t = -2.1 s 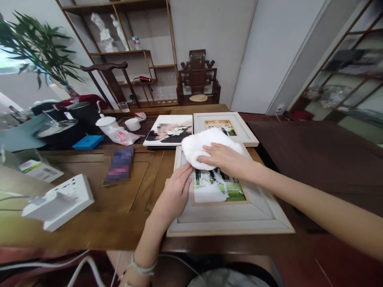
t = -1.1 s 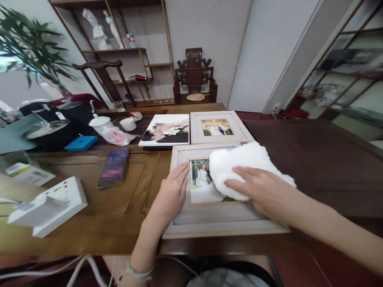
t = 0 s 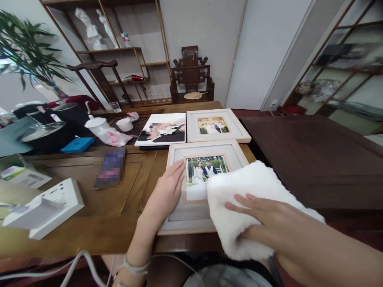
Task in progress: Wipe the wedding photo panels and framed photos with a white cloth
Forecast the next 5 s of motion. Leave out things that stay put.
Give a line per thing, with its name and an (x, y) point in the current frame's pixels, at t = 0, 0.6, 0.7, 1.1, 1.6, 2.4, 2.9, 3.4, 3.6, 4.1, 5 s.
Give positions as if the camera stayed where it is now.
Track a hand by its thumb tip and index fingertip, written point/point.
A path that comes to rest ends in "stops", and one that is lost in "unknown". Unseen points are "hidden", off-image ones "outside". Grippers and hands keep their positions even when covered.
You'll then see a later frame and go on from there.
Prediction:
white fluffy cloth: (254, 207) (237, 162) (237, 154) (240, 173) (234, 157) (230, 157) (222, 214) (212, 146) (215, 166) (217, 196) (252, 155)
right hand: (274, 238)/(230, 234) (244, 185)/(219, 173) (238, 170)/(216, 159) (249, 199)/(219, 194) (242, 176)/(217, 168) (236, 175)/(211, 167) (251, 226)/(210, 242) (213, 165)/(192, 159) (215, 189)/(194, 186) (200, 226)/(195, 224) (247, 170)/(232, 169)

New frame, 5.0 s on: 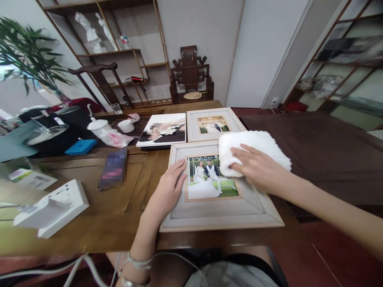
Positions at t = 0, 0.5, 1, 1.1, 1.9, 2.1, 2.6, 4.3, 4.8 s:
white fluffy cloth: (251, 153) (258, 193) (232, 155) (239, 173) (219, 156) (228, 195) (215, 151) hidden (188, 147)
right hand: (247, 168)/(232, 167) (272, 216)/(237, 200) (234, 176)/(211, 168) (240, 199)/(214, 190) (225, 174)/(201, 175) (238, 222)/(210, 224) (218, 172)/(195, 165) unknown

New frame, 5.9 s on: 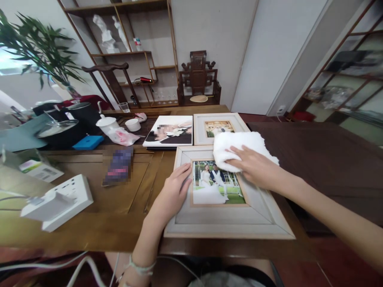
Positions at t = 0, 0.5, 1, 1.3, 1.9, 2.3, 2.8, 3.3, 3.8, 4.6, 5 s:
white fluffy cloth: (242, 151) (247, 196) (238, 170) (246, 223) (236, 162) (240, 205) (233, 159) (238, 200) (229, 156) (226, 148) (240, 202)
right hand: (247, 168)/(223, 164) (265, 222)/(224, 211) (248, 192)/(220, 189) (270, 251)/(226, 248) (244, 182)/(215, 177) (260, 234)/(220, 228) (238, 180)/(212, 174) (248, 226)/(213, 216) (235, 177)/(210, 172) (230, 168)/(205, 158) (256, 231)/(222, 231)

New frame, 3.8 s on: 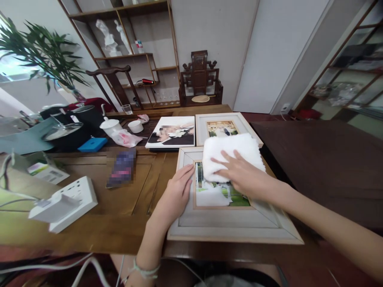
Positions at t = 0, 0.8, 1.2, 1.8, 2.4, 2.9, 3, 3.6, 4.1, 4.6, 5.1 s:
white fluffy cloth: (232, 157) (228, 149) (244, 204) (220, 211) (293, 137) (257, 163) (263, 171) (244, 151) (256, 216) (234, 152) (243, 226)
right hand: (239, 178)/(212, 173) (233, 169)/(207, 159) (261, 234)/(226, 234) (203, 239)/(197, 236) (309, 146)/(302, 153) (261, 181)/(240, 178) (269, 192)/(244, 188) (245, 167)/(225, 159) (271, 250)/(232, 242) (240, 172)/(216, 166) (253, 250)/(230, 266)

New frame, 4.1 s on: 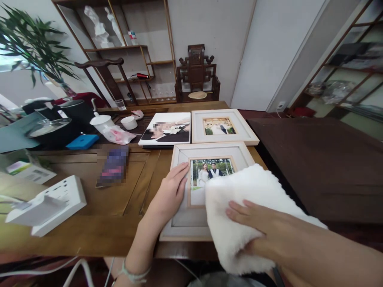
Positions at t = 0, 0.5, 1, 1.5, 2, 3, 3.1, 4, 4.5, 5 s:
white fluffy cloth: (251, 215) (231, 150) (238, 226) (221, 161) (219, 200) (223, 196) (228, 189) (259, 145) (238, 147) (249, 202)
right hand: (266, 250)/(227, 243) (236, 170)/(212, 164) (248, 251)/(224, 268) (228, 182)/(204, 179) (242, 221)/(207, 231) (253, 196)/(233, 222) unknown

